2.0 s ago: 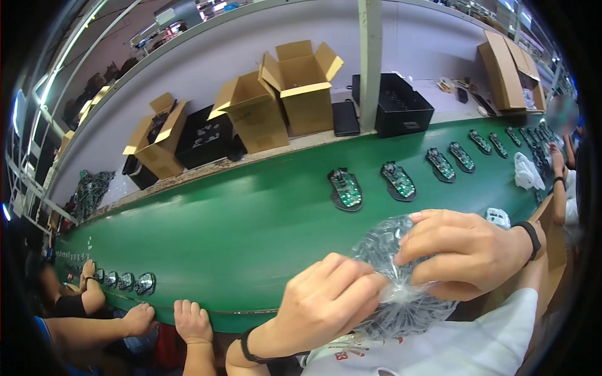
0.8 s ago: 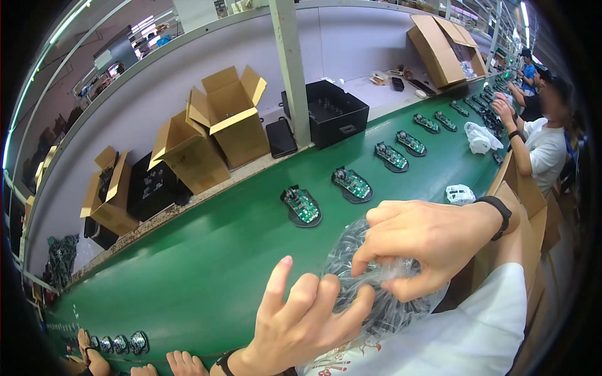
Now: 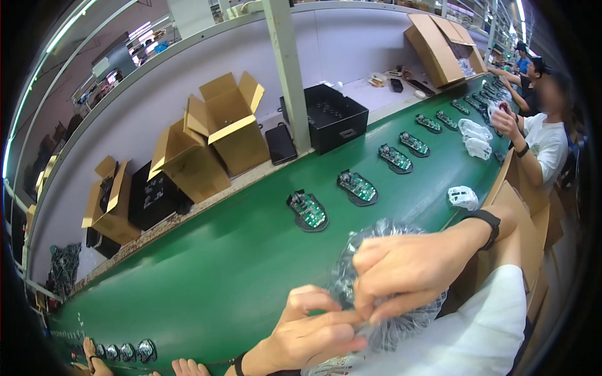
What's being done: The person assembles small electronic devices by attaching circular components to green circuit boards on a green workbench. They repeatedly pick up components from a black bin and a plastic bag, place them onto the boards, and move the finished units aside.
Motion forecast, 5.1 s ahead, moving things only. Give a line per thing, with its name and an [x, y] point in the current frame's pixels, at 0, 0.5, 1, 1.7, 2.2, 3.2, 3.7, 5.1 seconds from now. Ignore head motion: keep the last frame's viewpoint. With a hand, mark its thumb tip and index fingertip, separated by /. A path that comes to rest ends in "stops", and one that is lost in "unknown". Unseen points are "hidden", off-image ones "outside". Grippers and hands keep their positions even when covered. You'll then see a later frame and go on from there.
clear plastic bag of scroll wheels: [388, 285] [374, 279] [362, 299] [348, 295] [351, 304] [357, 309] [341, 312] [361, 306]
left hand: [360, 341]/[345, 338] [368, 369]/[346, 363] [348, 358]/[326, 365] [347, 363]/[325, 353] outside [320, 375]/[342, 367] [316, 361]/[316, 363] [342, 374]/[316, 370]
right hand: [376, 326]/[369, 312] [371, 361]/[372, 341] [373, 359]/[373, 337] [358, 342]/[359, 333] [375, 374]/[374, 365] [372, 368]/[388, 347] [363, 373]/[340, 357] [390, 367]/[392, 347]

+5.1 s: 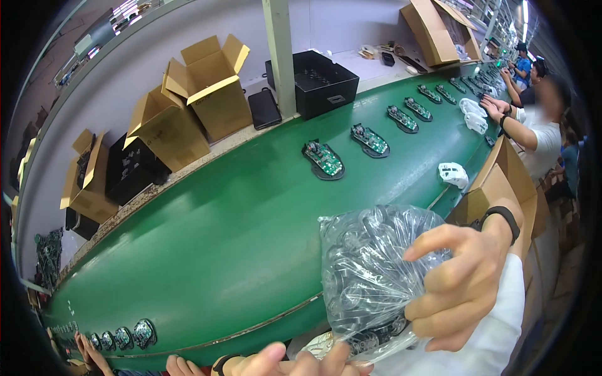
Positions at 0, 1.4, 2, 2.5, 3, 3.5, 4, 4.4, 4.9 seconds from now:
clear plastic bag of scroll wheels: [381, 274] [394, 248] [410, 231] [387, 262] [390, 256] [402, 245] [379, 250] [408, 239] [448, 227]
left hand: [364, 358]/[334, 357] [349, 282]/[366, 274] [381, 305]/[369, 296] [369, 358]/[362, 346] [342, 319]/[313, 312] [401, 296]/[384, 276] [436, 294]/[408, 282] [431, 297]/[398, 298] [440, 293]/[406, 294]
right hand: [425, 343]/[424, 319] [409, 300]/[419, 289] [398, 296]/[398, 293] [384, 344]/[381, 337] [405, 284]/[399, 256] [409, 280]/[402, 265] [430, 265]/[451, 244] [475, 230]/[483, 224] [475, 240]/[477, 224]

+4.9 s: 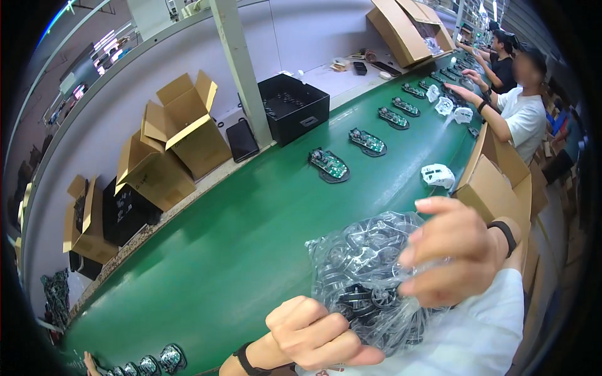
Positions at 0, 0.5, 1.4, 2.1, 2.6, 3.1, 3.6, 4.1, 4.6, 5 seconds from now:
clear plastic bag of scroll wheels: [374, 280] [370, 278] [362, 289] [365, 293] [361, 284] [374, 281] [367, 281] [363, 290] [368, 283] [386, 271]
black bin of scroll wheels: [290, 107] [290, 107] [290, 107] [290, 107] [290, 107] [290, 107] [306, 84] [332, 148] [248, 210] [249, 212]
left hand: [371, 340]/[326, 340] [374, 345]/[351, 328] [351, 357]/[375, 343] [333, 358]/[362, 347] [338, 348]/[364, 342] [343, 359]/[369, 337] [347, 339]/[365, 323] [353, 350]/[367, 337] [341, 337]/[354, 322] [361, 343]/[327, 311]
right hand: [402, 297]/[401, 282] [374, 348]/[398, 326] [391, 356]/[393, 346] [409, 347]/[423, 321] [408, 333]/[426, 303] [323, 116]/[312, 96] [341, 103]/[331, 98] [408, 162]/[404, 159] [309, 192]/[300, 193] [339, 224]/[323, 237]

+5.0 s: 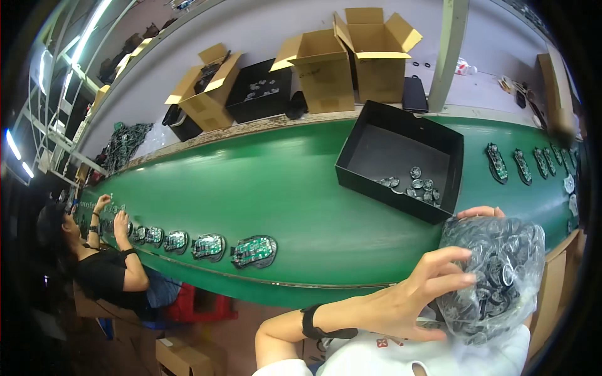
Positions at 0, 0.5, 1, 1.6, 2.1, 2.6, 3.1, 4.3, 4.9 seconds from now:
clear plastic bag of scroll wheels: [491, 277] [478, 278] [488, 216] [484, 195] [483, 196] [478, 200] [478, 202] [486, 201] [488, 201]
left hand: [438, 332]/[468, 277] [426, 330]/[438, 293] [462, 259]/[459, 215] [439, 180]/[486, 195] [442, 184]/[484, 196] [435, 172]/[475, 195] [459, 188]/[470, 186] [473, 178]/[464, 169] [479, 197]/[458, 169]
right hand: [487, 212]/[462, 217] [512, 236]/[489, 228] [517, 209]/[499, 202] [512, 138]/[497, 154] [511, 128]/[501, 146] [499, 136]/[488, 147] [496, 126]/[478, 136] [486, 128]/[476, 116] [496, 119]/[483, 110]

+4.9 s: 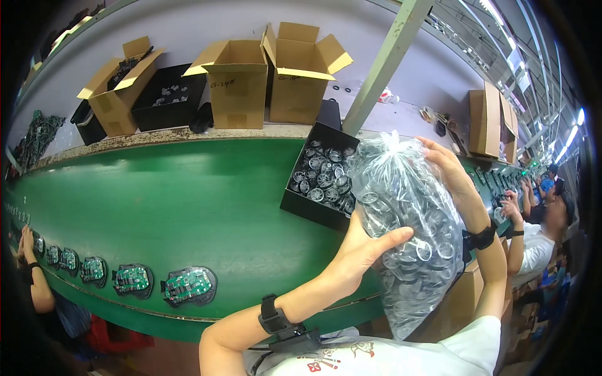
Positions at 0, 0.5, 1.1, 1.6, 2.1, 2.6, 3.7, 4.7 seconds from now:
clear plastic bag of scroll wheels: [408, 227] [398, 227] [404, 226] [403, 214] [416, 210] [419, 209] [443, 200] [442, 217]
left hand: [404, 227]/[376, 197] [371, 212]/[353, 200] [365, 195]/[376, 200] [392, 198]/[393, 199] [376, 183]/[391, 186] [377, 176]/[398, 179] [392, 171]/[412, 180] [436, 187]/[410, 182]
right hand: [422, 152]/[407, 142] [433, 166]/[417, 156] [423, 169]/[411, 173] [435, 165]/[422, 153] [449, 155]/[435, 144] [448, 160]/[442, 127] [473, 175]/[468, 148] [475, 167]/[460, 161]

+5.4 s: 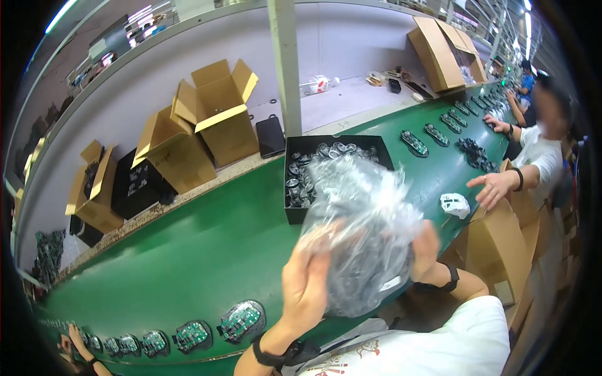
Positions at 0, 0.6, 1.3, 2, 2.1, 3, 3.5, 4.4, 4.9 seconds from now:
clear plastic bag of scroll wheels: [359, 237] [344, 281] [303, 301] [352, 302] [350, 300] [332, 292] [338, 283] [354, 304] [303, 331]
black bin of scroll wheels: [337, 176] [337, 176] [337, 176] [337, 176] [337, 176] [337, 176] [337, 176] [337, 176] [357, 168]
left hand: [322, 249]/[329, 223] [286, 286]/[265, 254] [195, 306]/[196, 281] [255, 292]/[262, 309] [252, 278]/[261, 292] [288, 233]/[269, 206] [291, 243]/[266, 184] [346, 296]/[351, 275] [246, 313]/[224, 287]
right hand: [415, 239]/[404, 233] [366, 218]/[359, 197] [372, 187]/[372, 169] [316, 258]/[304, 252] [318, 258]/[309, 252] [363, 185]/[356, 171] [345, 226]/[358, 227] [404, 149]/[413, 131] [393, 165]/[394, 163]

